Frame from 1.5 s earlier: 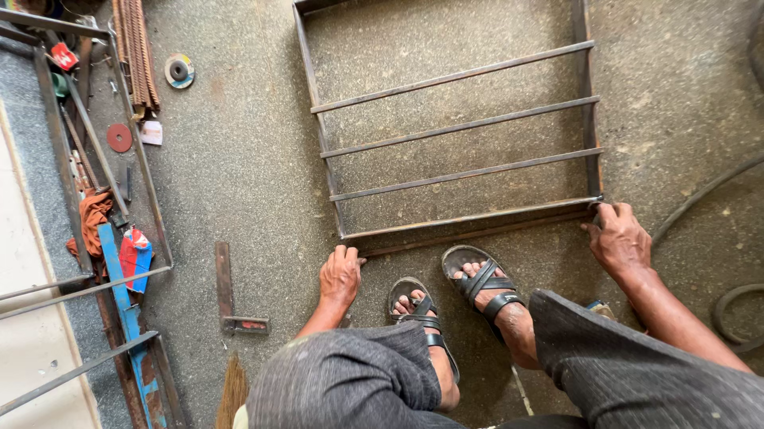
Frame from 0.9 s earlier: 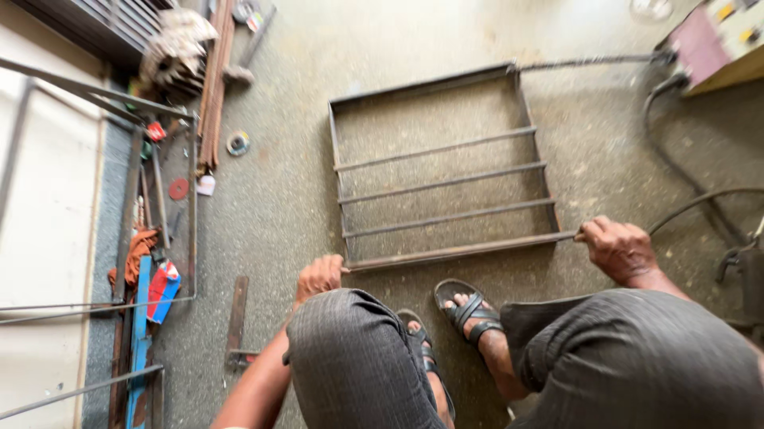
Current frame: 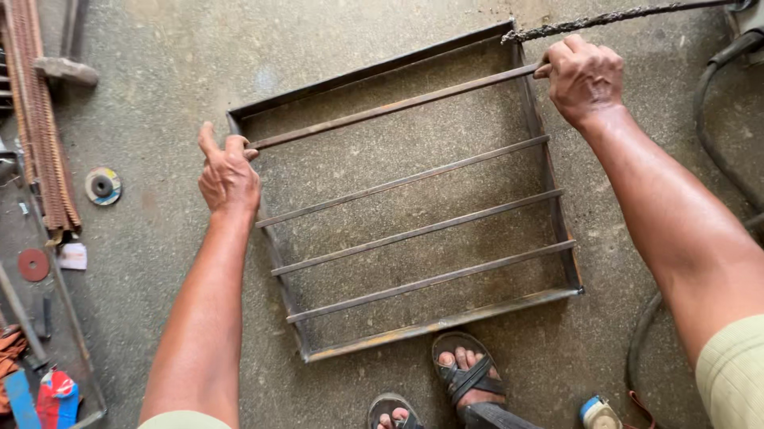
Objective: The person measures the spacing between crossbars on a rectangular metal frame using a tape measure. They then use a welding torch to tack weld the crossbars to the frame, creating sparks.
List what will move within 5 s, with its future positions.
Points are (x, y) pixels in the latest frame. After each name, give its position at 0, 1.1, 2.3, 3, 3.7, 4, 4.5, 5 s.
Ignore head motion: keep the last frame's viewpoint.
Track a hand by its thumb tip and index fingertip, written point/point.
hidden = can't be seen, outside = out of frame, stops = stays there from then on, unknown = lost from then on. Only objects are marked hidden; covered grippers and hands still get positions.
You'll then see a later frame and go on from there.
rusty brown metal crossbar: (394, 107) (414, 86) (407, 85) (416, 74) (409, 87) (411, 96) (415, 98) (400, 107)
left hand: (237, 148)/(240, 142) (272, 132)/(268, 121) (253, 126)/(250, 124) (251, 125)/(253, 125) (255, 131)/(257, 129) (267, 127)/(269, 126) (271, 123)/(275, 122) (281, 156)/(238, 134)
right hand: (547, 54)/(558, 71) (525, 49)/(535, 47) (534, 53)/(535, 42) (544, 36)/(544, 28) (541, 48)/(543, 38) (550, 62)/(551, 53) (555, 65)/(557, 56) (664, 189)/(673, 188)

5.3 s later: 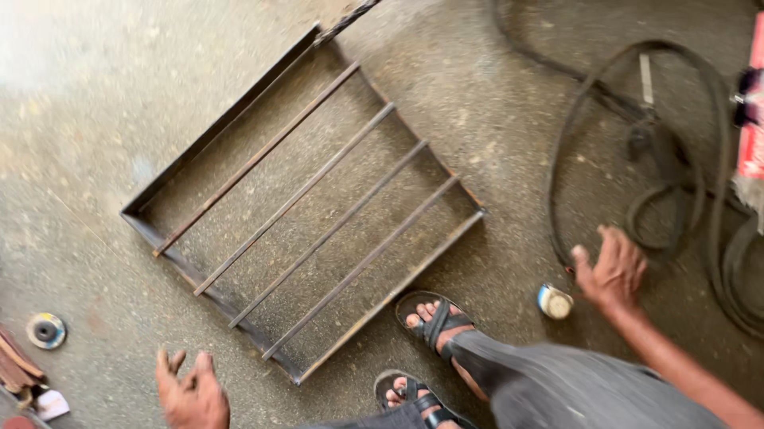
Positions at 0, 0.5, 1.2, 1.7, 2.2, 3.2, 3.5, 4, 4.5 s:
gray metal crossbar: (363, 266) (363, 266) (363, 266) (363, 266) (363, 266) (364, 285) stops
blue and cream tape measure: (554, 302) (533, 277) (398, 364) (516, 336) (583, 314) (534, 323) (535, 326) stops
left hand: (197, 356)/(152, 354) outside (371, 305)/(395, 310) (408, 220)/(408, 253) (424, 238)/(404, 230) (380, 276)/(379, 268) (373, 277)/(374, 275) stops
right hand: (577, 251)/(603, 226) (520, 290)/(530, 255) (393, 349)/(376, 306) (498, 333)/(500, 294) (565, 313)/(570, 301) (521, 325)/(525, 316) (521, 328)/(525, 319) stops

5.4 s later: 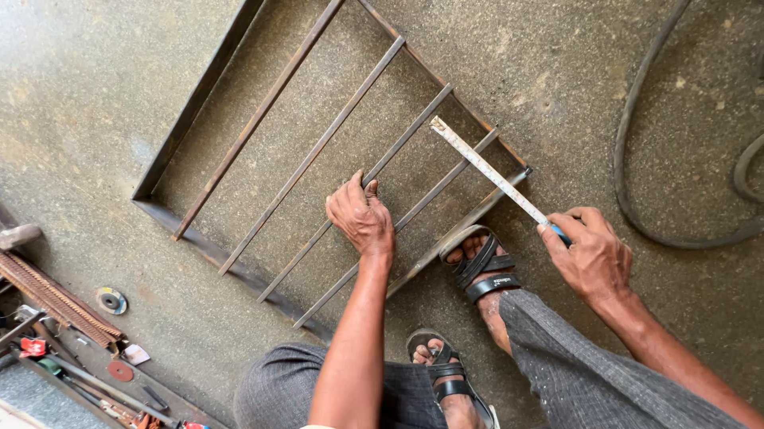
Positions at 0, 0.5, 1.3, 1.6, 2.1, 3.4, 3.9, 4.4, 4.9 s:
gray metal crossbar: (355, 193) (354, 195) (355, 195) (356, 195) (357, 195) (340, 188) stops
blue and cream tape measure: (560, 232) (556, 233) (556, 234) (556, 235) (558, 235) (512, 183) (511, 181) (510, 181) (534, 172)
left hand: (372, 184)/(358, 172) (369, 185)/(361, 174) (367, 188)/(362, 175) (367, 187)/(363, 174) (371, 186)/(365, 175) (308, 147)/(302, 139) (308, 144)/(304, 140) (310, 141)/(304, 137) (315, 143)/(301, 134)
right hand: (543, 234)/(551, 222) (538, 235)/(547, 223) (539, 235)/(547, 223) (539, 233)/(547, 223) (541, 236)/(549, 224) (494, 184)/(505, 172) (492, 182)/(502, 171) (492, 182)/(502, 171) (513, 171)/(522, 160)

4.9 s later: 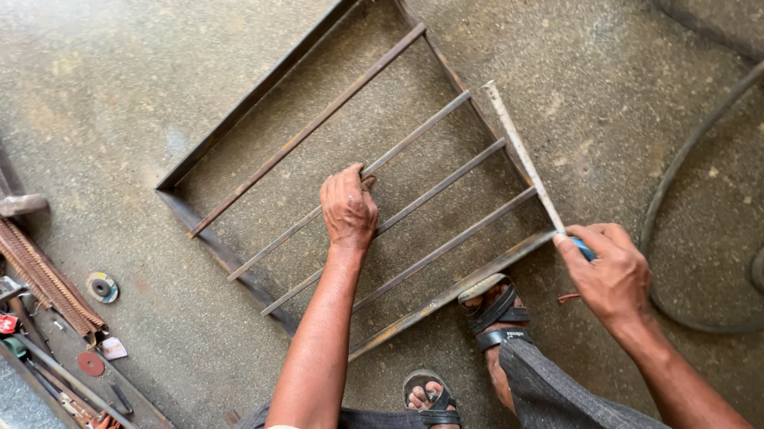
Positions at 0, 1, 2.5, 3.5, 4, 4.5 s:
blue and cream tape measure: (580, 248) (525, 185) (520, 189) (521, 188) (521, 185) (500, 140)
left hand: (369, 178)/(358, 166) (319, 120)/(314, 121) (317, 121)/(315, 126) (314, 122)/(314, 122) (324, 121)/(314, 120) (320, 121)/(313, 124)
right hand: (560, 243)/(568, 233) (505, 183)/(515, 174) (500, 188)/(510, 182) (500, 187)/(511, 180) (500, 185)/(510, 174) (482, 139)/(493, 132)

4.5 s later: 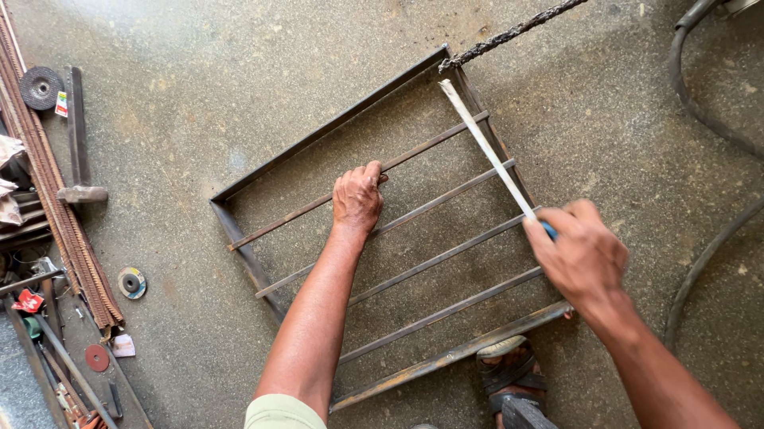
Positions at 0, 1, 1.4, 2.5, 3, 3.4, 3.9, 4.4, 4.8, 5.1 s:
rusty brown metal crossbar: (359, 181) (362, 181) (363, 183) (376, 181) stops
blue and cream tape measure: (547, 229) (502, 196) (501, 196) (621, 421) (609, 414) (615, 413) (610, 414) stops
left hand: (381, 174)/(375, 175) (377, 177)/(375, 177) (378, 176)/(377, 177) (461, 256)/(465, 258) (473, 303)/(476, 288) (457, 304)/(471, 287) (457, 305)/(472, 288) (457, 306)/(469, 295) stops
right hand: (530, 225)/(540, 220) (486, 192)/(497, 191) (485, 192)/(496, 192) (607, 412)/(617, 399) (597, 410)/(604, 398) (600, 408)/(610, 398) (597, 411)/(605, 400) stops

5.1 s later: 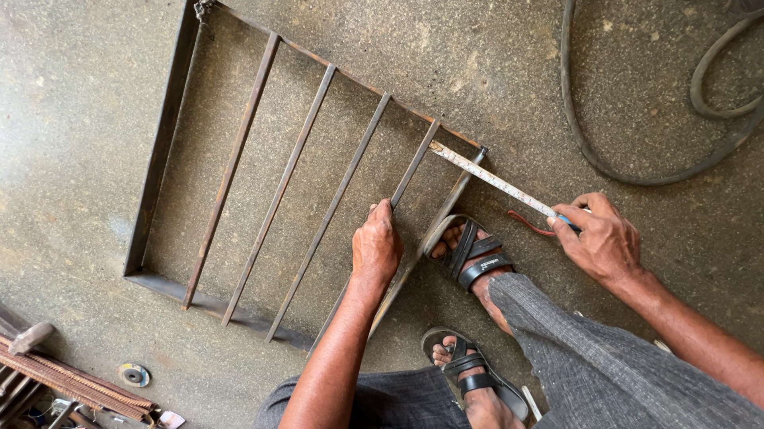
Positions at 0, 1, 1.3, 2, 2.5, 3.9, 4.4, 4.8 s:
gray metal crossbar: (327, 217) (327, 217) (327, 217) (324, 220) (324, 219) (313, 223) stops
gray metal crossbar: (278, 194) (278, 194) (278, 194) (278, 194) (278, 194) (282, 204) stops
blue and cream tape measure: (569, 223) (583, 213) (539, 207) (527, 201) (525, 199) (477, 181) stops
left hand: (383, 223)/(386, 208) (383, 226)/(382, 200) (380, 208)/(360, 197) (326, 228)/(326, 217) (322, 228)/(326, 215) (299, 193)/(262, 190) (288, 192)/(288, 197) (283, 196)/(284, 198)
right hand: (555, 228)/(558, 213) (564, 213)/(571, 199) (524, 212)/(530, 198) (511, 206)/(517, 192) (511, 204)/(516, 191) (459, 185)/(466, 172) stops

